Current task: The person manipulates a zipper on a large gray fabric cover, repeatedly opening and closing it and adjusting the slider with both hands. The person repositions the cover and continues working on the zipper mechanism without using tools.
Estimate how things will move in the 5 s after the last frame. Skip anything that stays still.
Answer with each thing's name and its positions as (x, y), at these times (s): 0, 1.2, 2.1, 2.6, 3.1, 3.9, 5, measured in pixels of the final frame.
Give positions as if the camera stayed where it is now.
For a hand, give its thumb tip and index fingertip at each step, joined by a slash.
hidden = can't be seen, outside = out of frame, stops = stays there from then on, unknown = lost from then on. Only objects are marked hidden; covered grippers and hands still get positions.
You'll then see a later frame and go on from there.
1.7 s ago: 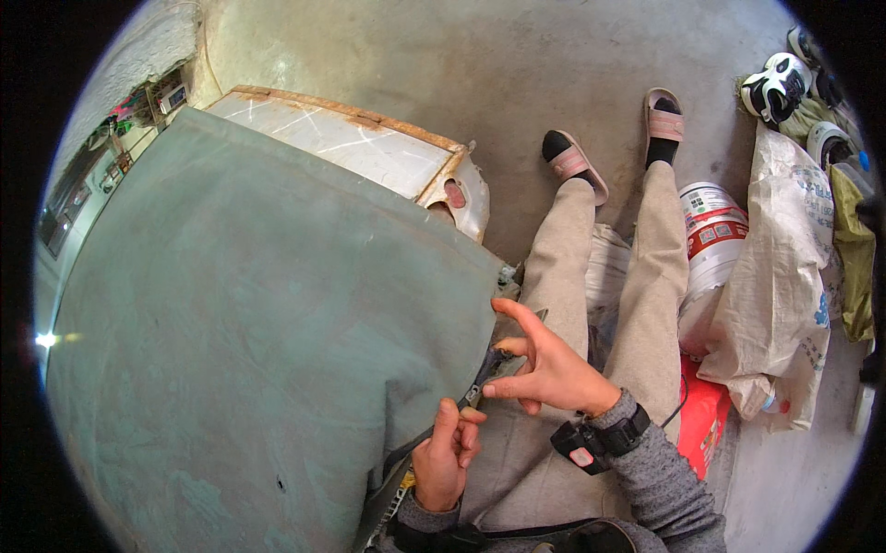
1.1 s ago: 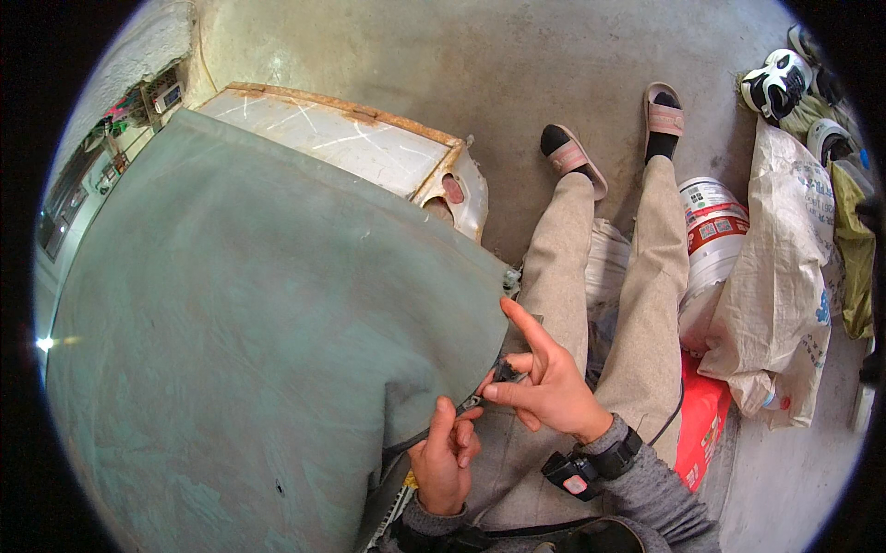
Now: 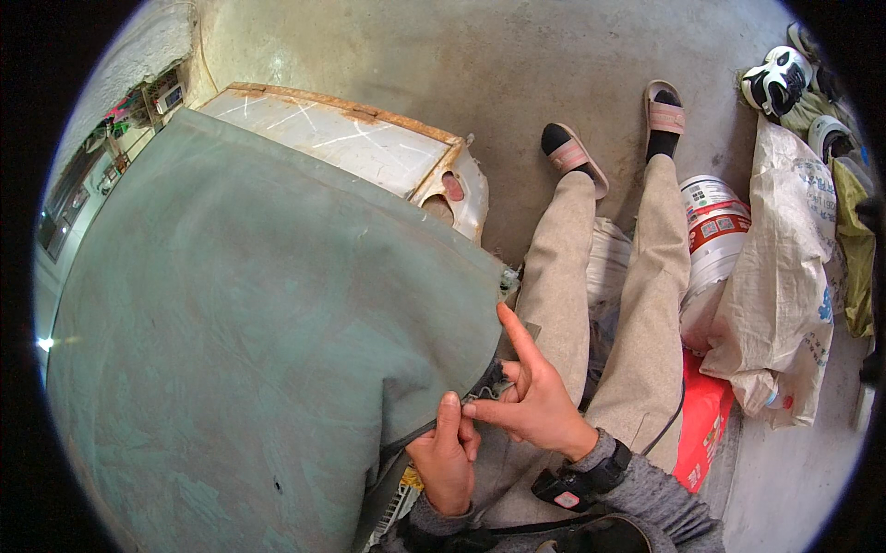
left hand: (443, 394)/(462, 423) (433, 392)/(478, 415) (430, 399)/(475, 416) (438, 395)/(468, 414) (436, 402)/(473, 425) (448, 396)/(480, 400) (442, 405)/(485, 405)
right hand: (468, 405)/(503, 305) (479, 410)/(479, 310) (475, 401)/(482, 318) (464, 403)/(478, 316) (483, 398)/(491, 326) (488, 374)/(504, 322) (489, 383)/(491, 321)

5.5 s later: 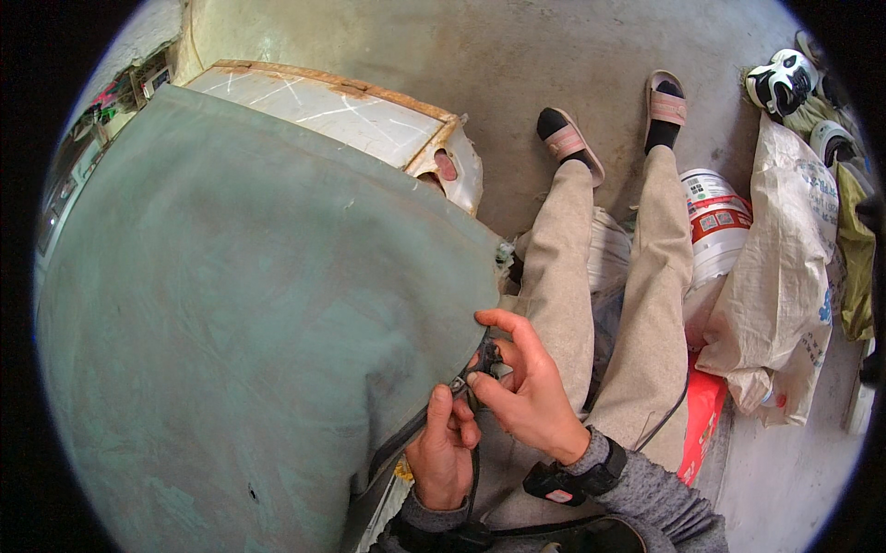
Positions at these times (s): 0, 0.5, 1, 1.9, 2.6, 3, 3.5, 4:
left hand: (432, 388)/(456, 396) (437, 389)/(460, 398) (437, 389)/(458, 401) (432, 391)/(460, 384) (419, 398)/(455, 384) (417, 399)/(455, 387) (430, 433)/(471, 426) (439, 382)/(467, 390)
right hand: (471, 379)/(480, 312) (473, 388)/(471, 301) (476, 383)/(476, 317) (457, 395)/(474, 345) (453, 397)/(466, 348) (452, 396)/(470, 357) (466, 386)/(480, 335) (467, 384)/(474, 330)

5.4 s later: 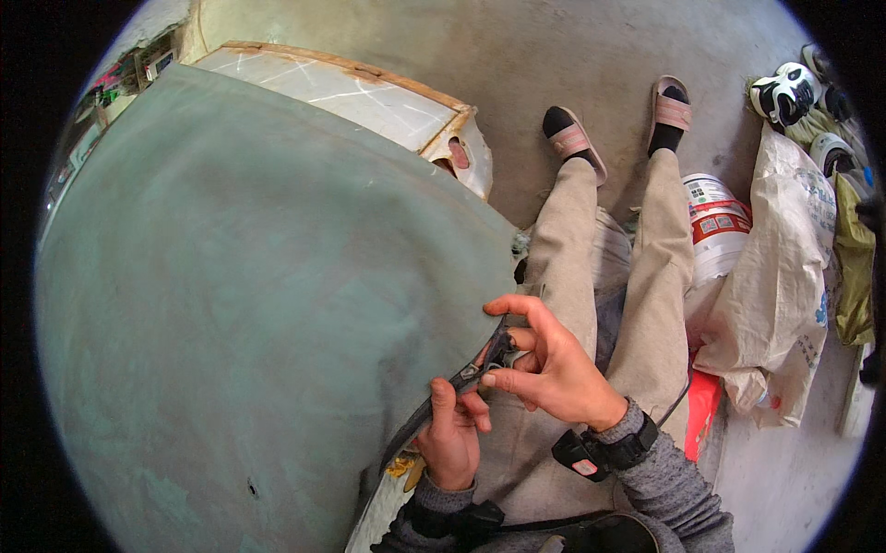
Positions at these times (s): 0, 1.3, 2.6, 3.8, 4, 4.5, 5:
left hand: (428, 376)/(468, 375) (442, 380)/(479, 384) (456, 380)/(481, 384) (441, 376)/(483, 378) (440, 379)/(484, 379) (445, 384)/(468, 373) (445, 397)/(469, 384)
right hand: (484, 378)/(492, 308) (498, 361)/(509, 311) (486, 354)/(497, 338) (506, 363)/(520, 325) (484, 368)/(488, 352) (488, 379)/(490, 365) (481, 384)/(488, 370)

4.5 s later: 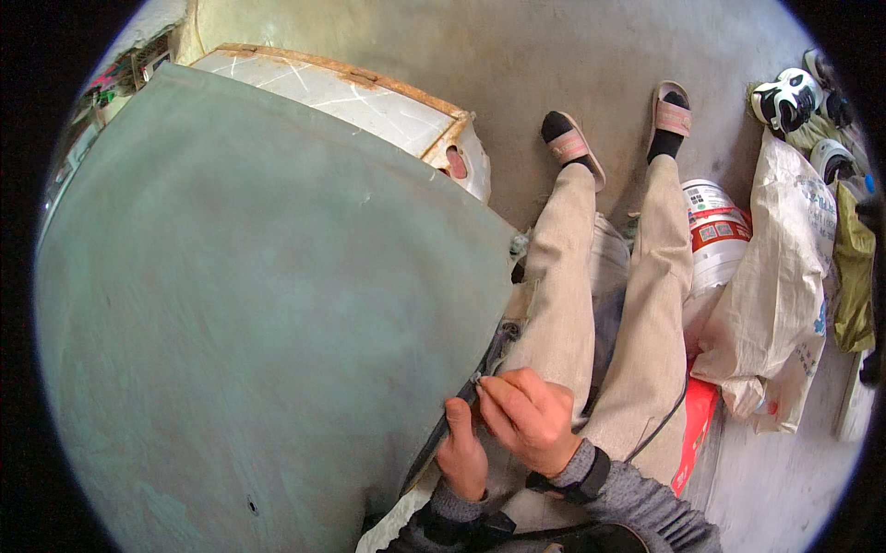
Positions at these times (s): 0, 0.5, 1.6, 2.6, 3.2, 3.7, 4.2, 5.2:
large gray-green fabric cover: (249, 318) (255, 312) (251, 303) (234, 306) (234, 298) (234, 301) (242, 296) (242, 290)
metal zipper slider: (476, 377) (473, 387) (471, 384) (428, 407) hidden hidden (423, 408) (422, 411)
left hand: (442, 397)/(465, 384) (442, 409)/(466, 394) (488, 442)/(481, 434) (433, 422)/(424, 415) (439, 428)/(432, 415) (437, 428)/(433, 415) (435, 421)/(425, 411) (438, 420)/(430, 411)
right hand: (485, 394)/(488, 381) (478, 399)/(485, 385) (484, 400)/(488, 376) (455, 418)/(462, 401) (465, 410)/(473, 399) (465, 411)/(471, 398) (460, 395)/(450, 407) (454, 392)/(444, 400)

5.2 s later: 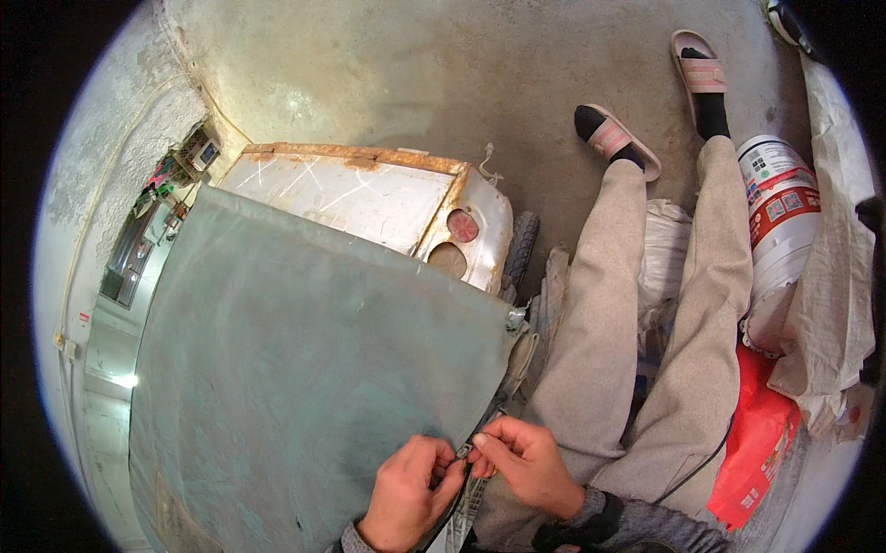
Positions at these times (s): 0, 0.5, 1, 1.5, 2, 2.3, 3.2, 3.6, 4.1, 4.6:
large gray-green fabric cover: (300, 384) (302, 386) (301, 388) (303, 388) (303, 387) (302, 389) (304, 390) (307, 391) (309, 377) (317, 371)
left hand: (458, 464)/(446, 460) (451, 466)/(438, 462) (451, 466)/(438, 464) (454, 472)/(443, 466) (454, 475)/(443, 468) (453, 476)/(442, 471) (456, 471)/(461, 445) (454, 472)/(463, 454) (443, 456)/(458, 439) (458, 435)/(464, 426)
right hand: (476, 441)/(471, 446) (474, 457)/(481, 440) (465, 465)/(469, 450) (463, 467)/(475, 460) (471, 465)/(475, 459) (471, 465)/(476, 459) (468, 463)/(463, 464) (469, 459)/(462, 462) (452, 453)/(455, 445) (435, 442)/(456, 449)

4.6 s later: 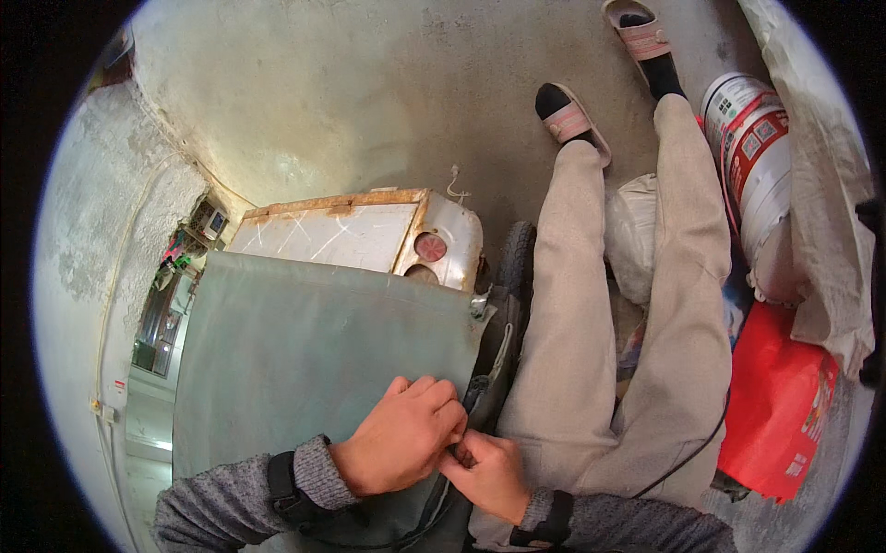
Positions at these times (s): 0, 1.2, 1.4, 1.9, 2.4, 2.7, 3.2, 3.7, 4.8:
large gray-green fabric cover: (316, 394) (329, 396) (330, 397) (332, 392) (332, 391) (332, 389) (332, 389) (328, 417) (328, 419)
left hand: (450, 442)/(454, 432) (455, 452)/(457, 442) (447, 457)/(453, 443) (451, 463)/(454, 445) (455, 464)/(453, 446) (455, 464)/(458, 446) (457, 464)/(460, 442) (471, 478)/(454, 464) (446, 471)/(446, 466)
right hand: (435, 452)/(457, 457) (447, 472)/(475, 475) (448, 472)/(475, 474) (450, 473)/(476, 476) (451, 476)/(479, 478) (452, 475)/(480, 477) (452, 476)/(481, 478) (453, 485)/(468, 475) (462, 447)/(465, 469)

